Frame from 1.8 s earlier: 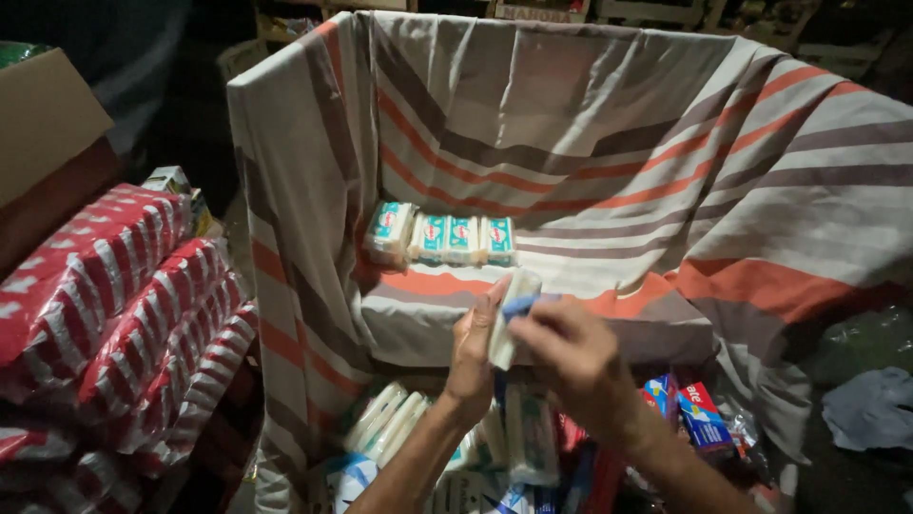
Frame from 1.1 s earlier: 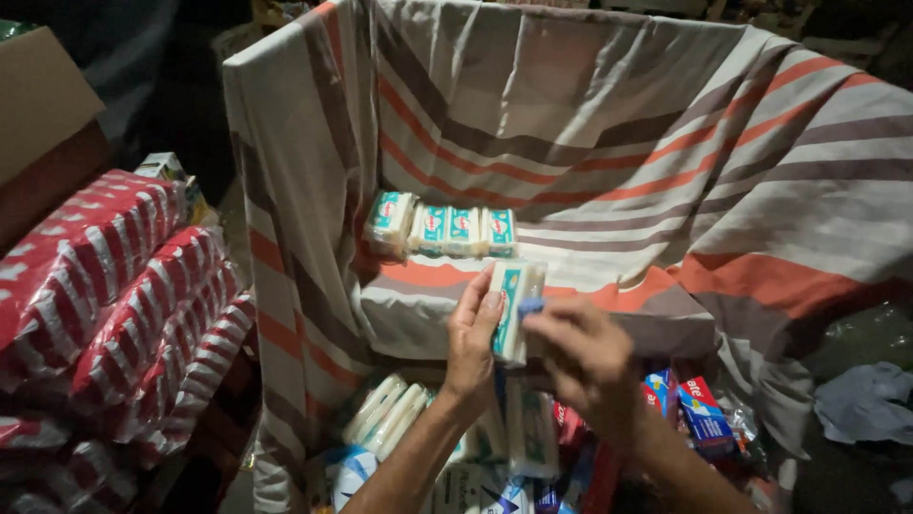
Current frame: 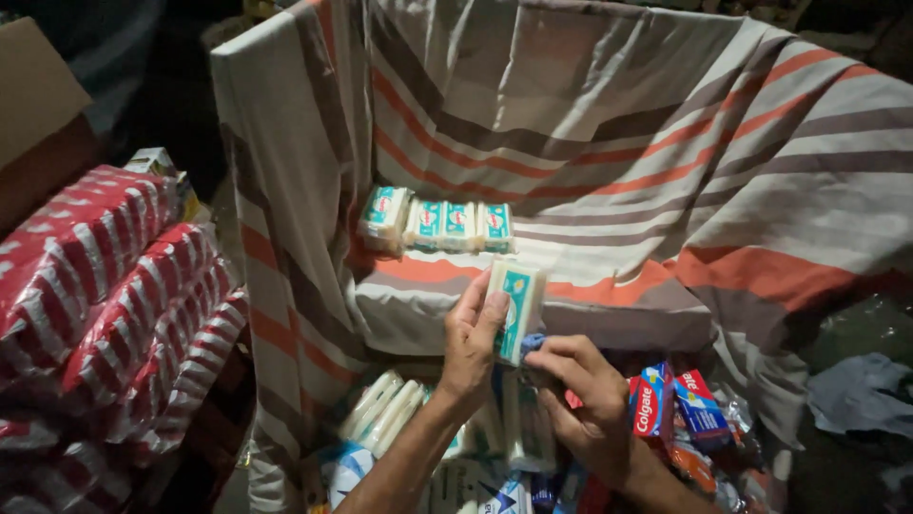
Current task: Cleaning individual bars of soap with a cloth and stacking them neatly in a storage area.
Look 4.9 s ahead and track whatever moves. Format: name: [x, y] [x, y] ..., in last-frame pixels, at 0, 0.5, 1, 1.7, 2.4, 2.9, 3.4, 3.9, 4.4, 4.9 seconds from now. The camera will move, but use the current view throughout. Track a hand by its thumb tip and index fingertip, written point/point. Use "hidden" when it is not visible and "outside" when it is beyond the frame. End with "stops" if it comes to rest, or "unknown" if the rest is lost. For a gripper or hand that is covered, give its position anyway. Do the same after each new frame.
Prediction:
blue cleaning cloth: [534, 346] [564, 258] [517, 323] [515, 352] [525, 330] [533, 284] [524, 295] [533, 287] [558, 275] [528, 293]
left hand: [502, 293]/[505, 266] [521, 297]/[512, 284] [488, 274]/[532, 287] [482, 288]/[518, 281] [499, 297]/[499, 326] [526, 330]/[521, 281] [530, 333]/[535, 296] [527, 341]/[534, 305] [526, 341]/[528, 283] [529, 342]/[535, 307]
right hand: [538, 379]/[529, 359] [567, 266]/[562, 250] [520, 348]/[500, 343] [520, 387]/[506, 373] [522, 373]/[515, 351] [548, 308]/[532, 293] [538, 312]/[520, 305] [550, 308]/[528, 298] [574, 282]/[555, 273] [551, 313]/[528, 298]

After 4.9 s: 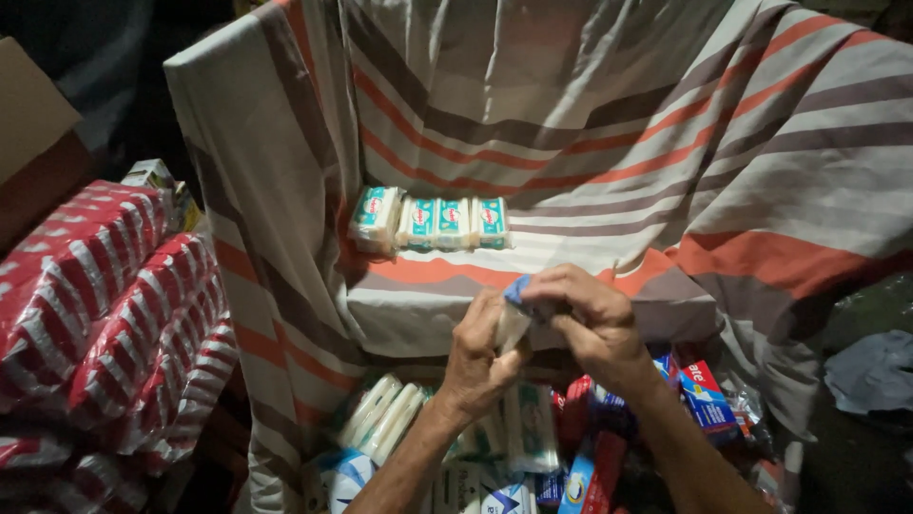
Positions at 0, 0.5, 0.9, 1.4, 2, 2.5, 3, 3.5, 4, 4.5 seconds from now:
blue cleaning cloth: [519, 291] [519, 295] [547, 277] [537, 280] [526, 313] [524, 372] [533, 289] [534, 306] [520, 374] [546, 294]
left hand: [524, 341]/[529, 305] [529, 339]/[531, 288] [526, 343]/[521, 278] [510, 299]/[536, 286] [507, 298]/[513, 270] [506, 298]/[504, 268] [506, 292]/[501, 261] [509, 301]/[507, 269] [497, 293]/[491, 263] [512, 297]/[501, 273]
right hand: [544, 311]/[520, 297] [542, 319]/[516, 307] [564, 285]/[545, 272] [553, 311]/[532, 296] [514, 366]/[519, 334] [526, 411]/[513, 395] [543, 325]/[528, 301] [547, 341]/[534, 317] [532, 415]/[515, 392] [554, 309]/[543, 289]

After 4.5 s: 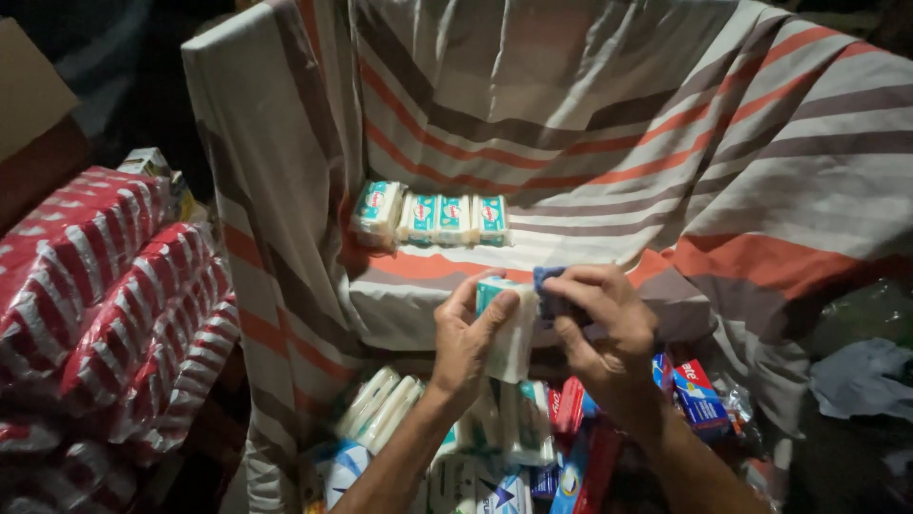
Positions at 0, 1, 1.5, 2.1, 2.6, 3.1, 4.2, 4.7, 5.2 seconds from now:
wrapped white soap bar with teal label: [508, 328] [500, 329] [510, 334] [485, 316] [469, 309] [469, 310] [468, 310] [497, 326] [477, 316]
blue cleaning cloth: [551, 288] [508, 313] [530, 268] [546, 353] [495, 368] [489, 370] [493, 365] [521, 294] [532, 377]
left hand: [515, 292]/[504, 269] [474, 281]/[509, 280] [497, 275]/[532, 280] [431, 277]/[494, 272] [410, 272]/[482, 281] [408, 273]/[478, 283] [408, 276]/[479, 280] [460, 258]/[497, 297] [430, 273]/[466, 259]
right hand: [558, 304]/[548, 284] [516, 341]/[503, 325] [541, 283]/[523, 267] [564, 357]/[558, 346] [509, 379]/[501, 368] [496, 381]/[487, 368] [496, 370]/[497, 369] [532, 287]/[528, 273] [553, 378]/[542, 365]

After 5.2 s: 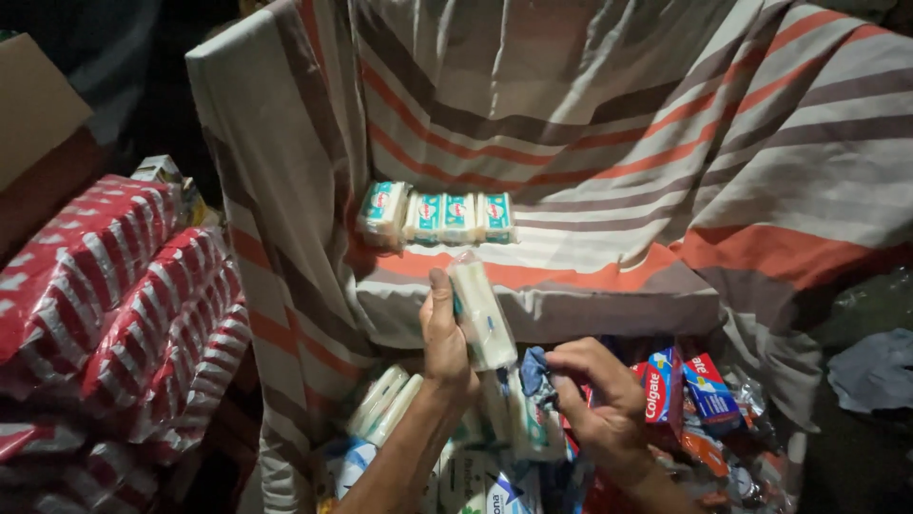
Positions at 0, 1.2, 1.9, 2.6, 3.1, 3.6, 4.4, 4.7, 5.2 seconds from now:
wrapped white soap bar with teal label: [481, 314] [482, 327] [507, 329] [507, 313] [488, 305] [505, 315] [518, 316] stops
blue cleaning cloth: [536, 374] [517, 362] [520, 388] [556, 324] [520, 374] [574, 324] [542, 281] [565, 287] [573, 290]
left hand: [433, 272]/[469, 257] [450, 277]/[495, 258] [479, 279]/[493, 248] [479, 281]/[520, 277] [447, 276]/[482, 262] [486, 283]/[488, 256] [534, 329]/[522, 294] [534, 334]/[525, 299] [525, 319]/[513, 288]
right hand: [558, 374]/[546, 362] [511, 376]/[506, 363] [530, 353]/[517, 334] [578, 323]/[568, 311] [531, 416]/[525, 388] [588, 336]/[590, 329] [560, 308]/[544, 288] [577, 296]/[560, 285] [582, 283]/[571, 272]

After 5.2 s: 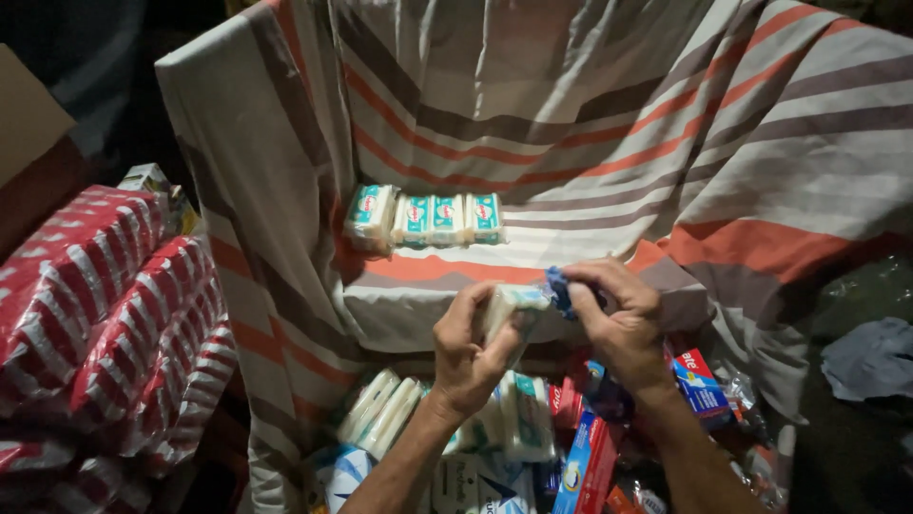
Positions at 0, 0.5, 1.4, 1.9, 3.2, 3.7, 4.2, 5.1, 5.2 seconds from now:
wrapped white soap bar with teal label: [512, 314] [479, 314] [489, 311] [484, 311] [482, 321] [493, 326] [511, 333] [493, 320] [492, 318]
blue cleaning cloth: [561, 290] [516, 339] [507, 312] [492, 284] [499, 301] [520, 322] [518, 277] [507, 311] [505, 298]
left hand: [513, 320]/[500, 289] [463, 282]/[463, 275] [470, 284]/[476, 295] [465, 280]/[472, 274] [479, 286]/[475, 262] [483, 286]/[512, 295] [505, 292]/[526, 279] [465, 280]/[496, 258] [469, 274]/[499, 252]
right hand: [569, 282]/[559, 271] [516, 340]/[512, 329] [509, 341]/[497, 323] [496, 310]/[480, 291] [506, 311]/[501, 294] [534, 334]/[527, 315] [528, 292]/[516, 279] [509, 361]/[500, 327] [516, 317]/[501, 301]

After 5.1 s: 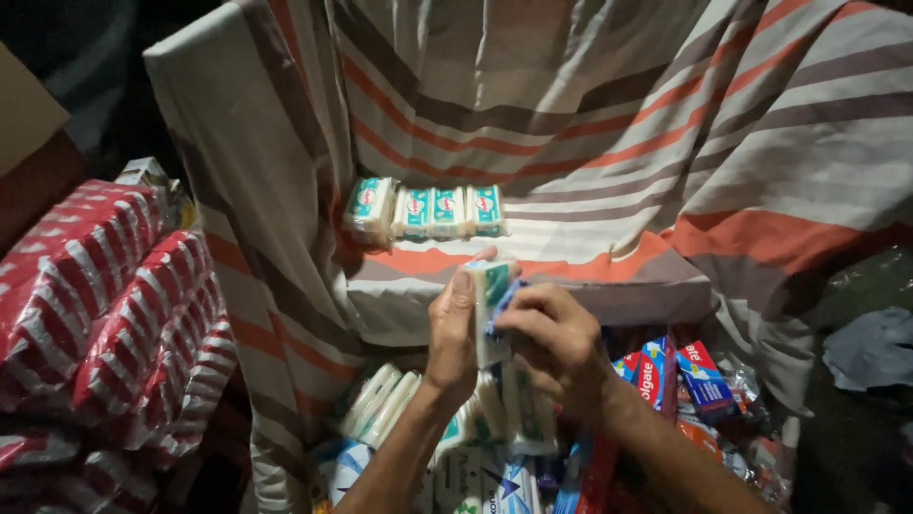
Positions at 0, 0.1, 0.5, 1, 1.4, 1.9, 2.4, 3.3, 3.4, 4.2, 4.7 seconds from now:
wrapped white soap bar with teal label: [491, 314] [489, 313] [486, 317] [495, 314] [478, 305] [467, 302] [468, 303] [488, 317] [487, 318] [495, 329] [503, 321]
blue cleaning cloth: [504, 306] [502, 292] [502, 314] [514, 274] [535, 329] [540, 315] [525, 340] [509, 384] [509, 385] [515, 268] [538, 252]
left hand: [462, 275]/[493, 252] [466, 268]/[497, 246] [481, 275]/[486, 249] [468, 272]/[491, 257] [431, 270]/[463, 246] [414, 270]/[478, 253] [413, 269]/[475, 267] [449, 272]/[482, 254] [436, 271]/[484, 256] [492, 285]/[515, 288] [499, 286]/[509, 253]
right hand: [506, 356]/[497, 322] [514, 311]/[498, 296] [511, 338]/[502, 320] [521, 283]/[516, 266] [542, 353]/[536, 337] [543, 353]/[542, 328] [527, 386]/[529, 354] [508, 368]/[510, 368] [515, 367]/[513, 367] [529, 284]/[519, 266] [553, 264]/[537, 248]

